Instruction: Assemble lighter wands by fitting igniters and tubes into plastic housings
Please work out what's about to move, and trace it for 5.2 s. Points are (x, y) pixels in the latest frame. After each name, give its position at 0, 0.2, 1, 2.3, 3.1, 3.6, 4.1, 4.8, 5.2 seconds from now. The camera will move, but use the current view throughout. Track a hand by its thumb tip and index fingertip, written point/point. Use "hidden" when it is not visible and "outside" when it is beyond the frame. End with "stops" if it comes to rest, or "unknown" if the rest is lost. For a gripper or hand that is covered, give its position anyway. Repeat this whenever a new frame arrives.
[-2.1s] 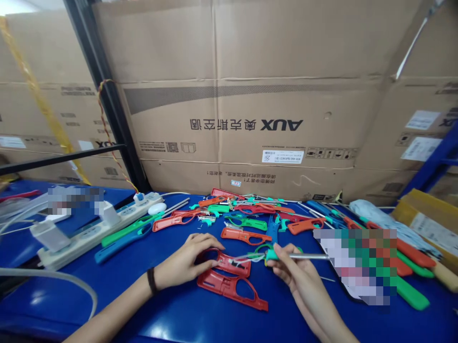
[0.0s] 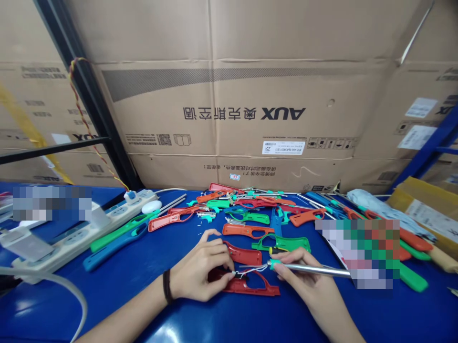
metal lighter tube with green collar and wired igniter: (306, 269) (308, 277) (320, 298) (308, 285) (302, 284) (304, 294) (300, 287) (302, 285) (300, 279)
red plastic lighter housing half: (242, 284) (241, 285) (240, 280) (241, 275) (241, 276) (239, 274) stops
left hand: (231, 274)/(234, 276) (231, 275)/(234, 276) (236, 293)/(236, 272) (238, 289)/(241, 270) (240, 290)/(242, 275) (240, 290)/(243, 273) (240, 289)/(242, 274) (239, 288)/(247, 276) (240, 287)/(245, 279)
right hand: (276, 263)/(284, 266) (277, 273)/(286, 277) (279, 291)/(286, 296) (286, 277)/(283, 285) (302, 290)/(295, 289) (265, 282)/(263, 286) (265, 275)/(262, 279) (264, 282)/(258, 282) (264, 279)/(256, 283)

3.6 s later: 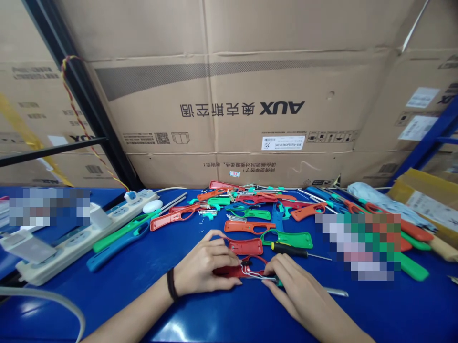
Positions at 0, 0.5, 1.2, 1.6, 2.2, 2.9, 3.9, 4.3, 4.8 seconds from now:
metal lighter tube with green collar and wired igniter: (306, 287) (302, 280) (304, 278) (302, 273) (304, 272) (307, 277) (305, 273) stops
left hand: (243, 285)/(246, 268) (243, 283)/(245, 269) (242, 283)/(250, 271) (244, 281)/(248, 274) (245, 281)/(252, 276) (244, 280)/(252, 275) (245, 281)/(255, 281) stops
right hand: (268, 276)/(266, 280) (267, 270)/(264, 274) (267, 276)/(261, 277) (267, 273)/(259, 277) (269, 273)/(264, 279) (274, 276)/(263, 277) (278, 278)/(269, 277) (281, 280)/(273, 277) (286, 283)/(274, 284)

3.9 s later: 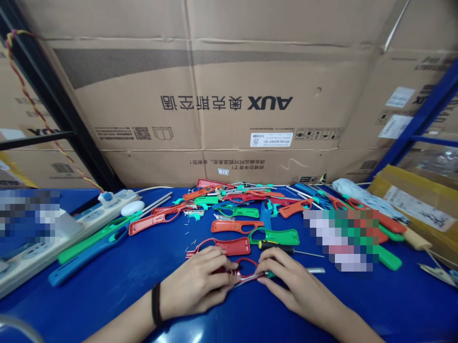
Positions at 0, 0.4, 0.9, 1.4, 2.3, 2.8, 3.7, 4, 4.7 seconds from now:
metal lighter tube with green collar and wired igniter: (292, 272) (291, 270) (293, 271) (293, 268) (310, 270) (312, 271) stops
left hand: (231, 286)/(242, 284) (230, 284)/(242, 284) (231, 286)/(242, 285) (230, 286)/(243, 284) (231, 283)/(245, 283) (246, 283)/(254, 274) (259, 278)/(273, 276) (263, 281)/(272, 279) (265, 283)/(277, 282)
right hand: (265, 280)/(256, 279) (268, 281)/(260, 279) (273, 283)/(261, 285) (278, 279)/(272, 269) (300, 277)/(292, 271) stops

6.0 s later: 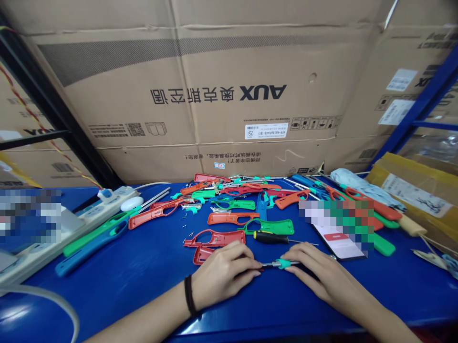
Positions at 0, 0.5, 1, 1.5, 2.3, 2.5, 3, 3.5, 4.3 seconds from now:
metal lighter tube with green collar and wired igniter: (302, 262) (312, 264) (307, 269) (296, 267) (297, 268) (298, 266) (296, 269) (292, 266) (291, 264)
right hand: (290, 267)/(281, 261) (301, 270)/(293, 263) (291, 274)/(281, 262) (271, 269)/(264, 264) (280, 272)/(271, 266) (291, 271)/(283, 264) (272, 273)/(266, 268) (271, 270)/(266, 268) (267, 264)/(264, 265)

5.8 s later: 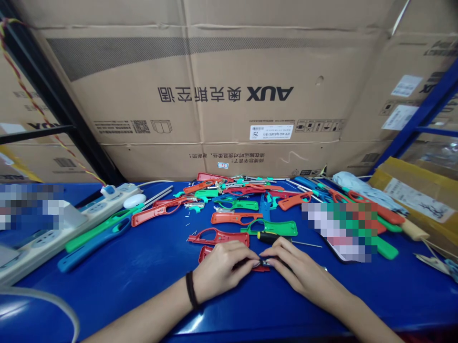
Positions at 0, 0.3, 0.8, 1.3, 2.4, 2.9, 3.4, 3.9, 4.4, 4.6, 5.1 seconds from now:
right hand: (271, 260)/(261, 259) (271, 259)/(261, 258) (270, 263)/(260, 259) (268, 262)/(263, 264) (275, 269)/(265, 269) (283, 273)/(262, 267) (283, 273)/(261, 269) (282, 269)/(260, 258) (283, 271)/(261, 259) (283, 272)/(262, 262) (286, 274)/(265, 271)

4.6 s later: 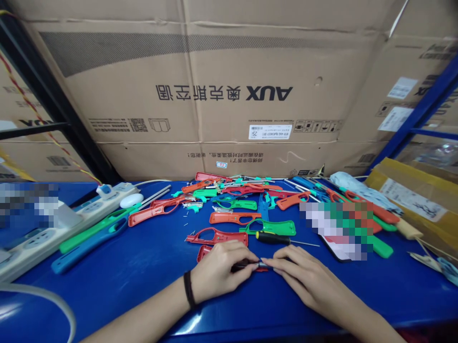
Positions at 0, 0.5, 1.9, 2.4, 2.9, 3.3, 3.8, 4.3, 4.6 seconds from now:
left hand: (256, 267)/(261, 264) (257, 272)/(262, 265) (256, 271)/(261, 274) (255, 268)/(258, 266) (255, 269)/(259, 264) (255, 270)/(258, 264) (257, 272)/(262, 269) (257, 270)/(261, 259) (255, 262)/(261, 260)
right hand: (281, 271)/(261, 261) (284, 274)/(263, 270) (274, 267)/(263, 267) (277, 265)/(263, 263) (278, 268)/(263, 270) (278, 269)/(260, 267) (274, 272)/(264, 259) (276, 261)/(266, 261) (274, 260)/(262, 259)

